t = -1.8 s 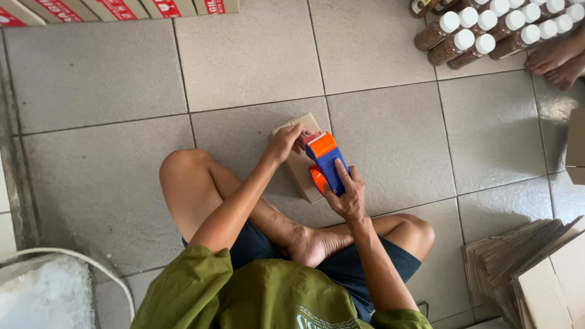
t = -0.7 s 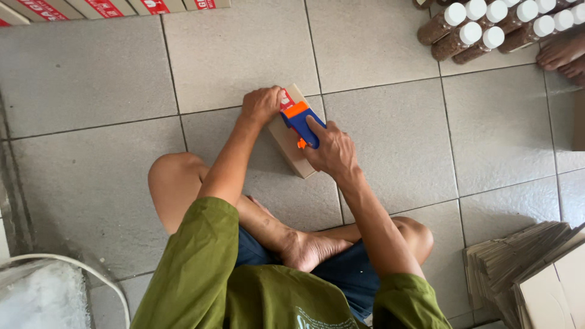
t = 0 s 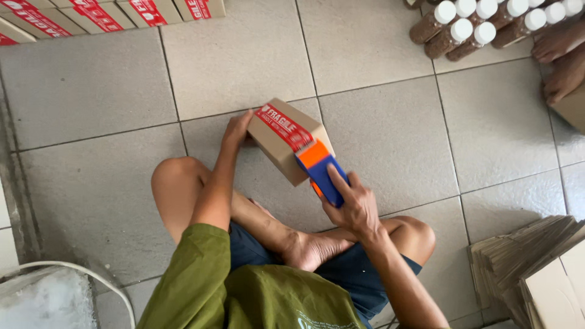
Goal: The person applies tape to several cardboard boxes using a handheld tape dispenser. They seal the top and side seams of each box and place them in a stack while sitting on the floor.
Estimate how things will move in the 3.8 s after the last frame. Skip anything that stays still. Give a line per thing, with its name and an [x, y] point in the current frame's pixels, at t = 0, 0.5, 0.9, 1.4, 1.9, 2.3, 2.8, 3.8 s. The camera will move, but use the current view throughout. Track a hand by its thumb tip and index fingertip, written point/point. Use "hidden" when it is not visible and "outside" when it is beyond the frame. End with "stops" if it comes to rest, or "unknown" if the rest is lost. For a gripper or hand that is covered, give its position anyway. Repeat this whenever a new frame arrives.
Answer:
blue and orange tape dispenser: [322, 172] [271, 92] [240, 75] [304, 180] [296, 146] [270, 106] [295, 132] [410, 246]
small cardboard box: [288, 140] [260, 115] [264, 121] [261, 115] [269, 120] [248, 98] [260, 84] hidden
left hand: [254, 113]/[258, 119] [277, 142]/[225, 109] [264, 127]/[268, 103] [254, 119]/[252, 111] [236, 90]/[229, 92] [270, 133]/[243, 88] [279, 115]/[265, 68] outside
right hand: [324, 203]/[327, 173] [265, 98]/[265, 72] [230, 73]/[243, 67] [305, 205]/[307, 179] [296, 177]/[300, 147] [280, 139]/[279, 102] [293, 148]/[292, 127] [386, 271]/[429, 264]

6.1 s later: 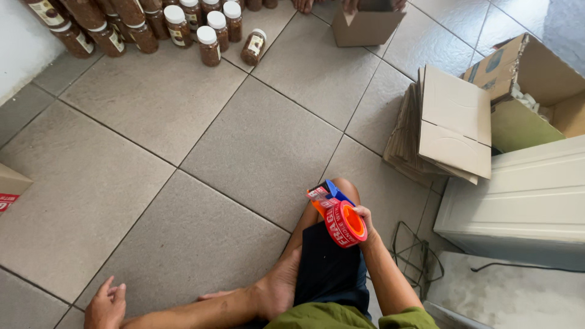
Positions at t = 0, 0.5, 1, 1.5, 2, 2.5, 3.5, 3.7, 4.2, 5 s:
blue and orange tape dispenser: [339, 215] [341, 216] [347, 216] [337, 104] [224, 177] [204, 215] [173, 213] [176, 210] [241, 229] [90, 225]
small cardboard box: [366, 25] [366, 25] [366, 25] [309, 149] [207, 211] [174, 231] [180, 219] [174, 216] [170, 216] [148, 236]
right hand: [361, 229]/[339, 213] [366, 215]/[345, 191] [370, 214]/[353, 184] [340, 108]/[350, 89] [235, 189]/[236, 165] [226, 230]/[213, 204] [192, 233]/[174, 210] [202, 228]/[182, 207] [258, 245]/[243, 225] [68, 239]/[79, 210]

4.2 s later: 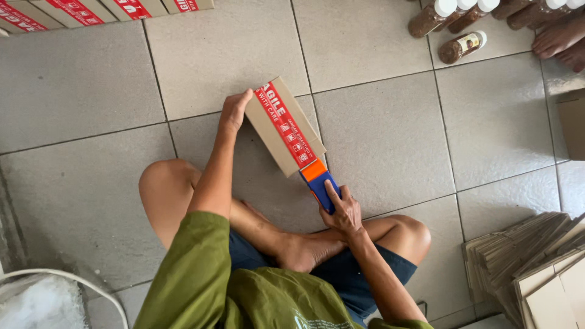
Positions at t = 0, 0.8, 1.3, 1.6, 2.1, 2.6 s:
blue and orange tape dispenser: [321, 186] [259, 85] [267, 116] [300, 182] [297, 173] [255, 94]
small cardboard box: [284, 126] [267, 128] [258, 114] [263, 113] [269, 111] [252, 117]
left hand: [260, 92]/[262, 101] [275, 151]/[249, 127] [258, 116]/[262, 104] [254, 114]/[251, 103] [247, 76]/[254, 68] [246, 129]/[238, 98]
right hand: [321, 210]/[327, 185] [242, 82]/[257, 66] [269, 136]/[273, 113] [297, 209]/[304, 183] [290, 205]/[297, 176] [243, 133]/[261, 106]

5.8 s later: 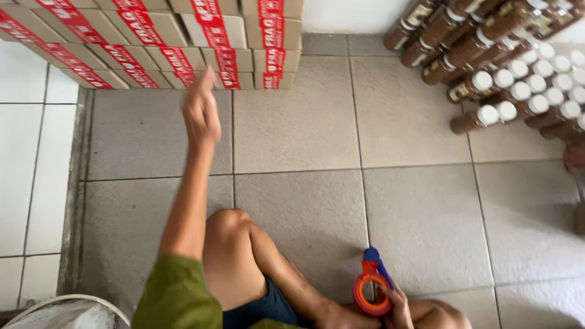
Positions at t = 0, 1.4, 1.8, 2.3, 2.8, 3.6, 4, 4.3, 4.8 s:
blue and orange tape dispenser: hidden [379, 281] [378, 283] [573, 323] [411, 228] [387, 216] [386, 229] [379, 234] [378, 228]
small cardboard box: [579, 219] [579, 219] [579, 219] [579, 219] [393, 254] [370, 224] [369, 225] [369, 227] [374, 235]
left hand: [206, 100]/[211, 79] [264, 217]/[262, 201] [262, 217]/[261, 201] [265, 217]/[267, 202] [372, 270]/[374, 246] [353, 230]/[357, 201] [353, 229]/[360, 204] [353, 216]/[359, 200] [373, 202]/[374, 207]

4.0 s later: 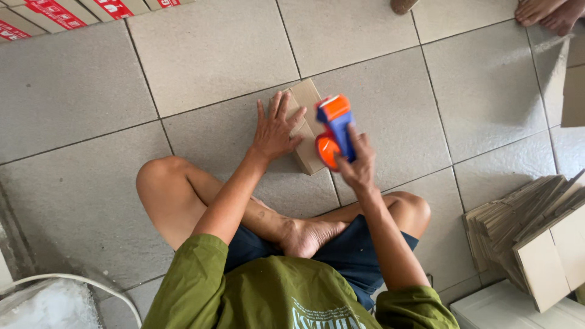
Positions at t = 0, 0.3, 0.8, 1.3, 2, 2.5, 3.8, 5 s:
blue and orange tape dispenser: [335, 132] [328, 139] [325, 133] [313, 125] [342, 152] [343, 169] [261, 63] [307, 162]
small cardboard box: [306, 126] [305, 128] [306, 131] [306, 131] [316, 97] [324, 100] [260, 110] [274, 95]
left hand: [305, 142]/[306, 114] [301, 128]/[304, 110] [315, 107]/[318, 112] [301, 99]/[299, 81] [305, 68]/[288, 83] [332, 141]/[334, 119] [291, 125]/[304, 108] [254, 69]/[243, 58]
right hand: [338, 157]/[353, 129] [329, 165]/[340, 138] [326, 163]/[335, 136] [315, 153]/[319, 126] [342, 178]/[345, 147] [343, 193]/[347, 166] [247, 57]/[263, 53] [304, 184]/[312, 161]

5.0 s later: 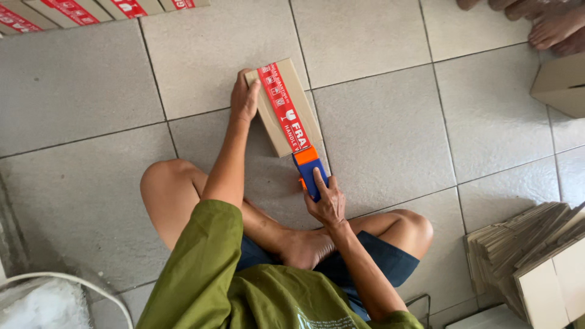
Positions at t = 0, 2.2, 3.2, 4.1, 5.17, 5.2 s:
blue and orange tape dispenser: [311, 173] [414, 248] [381, 201] [391, 228] [443, 218] [454, 210]
left hand: [264, 77]/[254, 65] [139, 3]/outside [200, 156]/[200, 142] [233, 142]/[234, 128] [234, 148]/[236, 133] [233, 148]/[236, 133]
right hand: [307, 195]/[316, 172] [435, 271]/[423, 244] [398, 210]/[383, 198] [415, 240]/[397, 232] [449, 239]/[462, 218] [457, 232]/[476, 214]

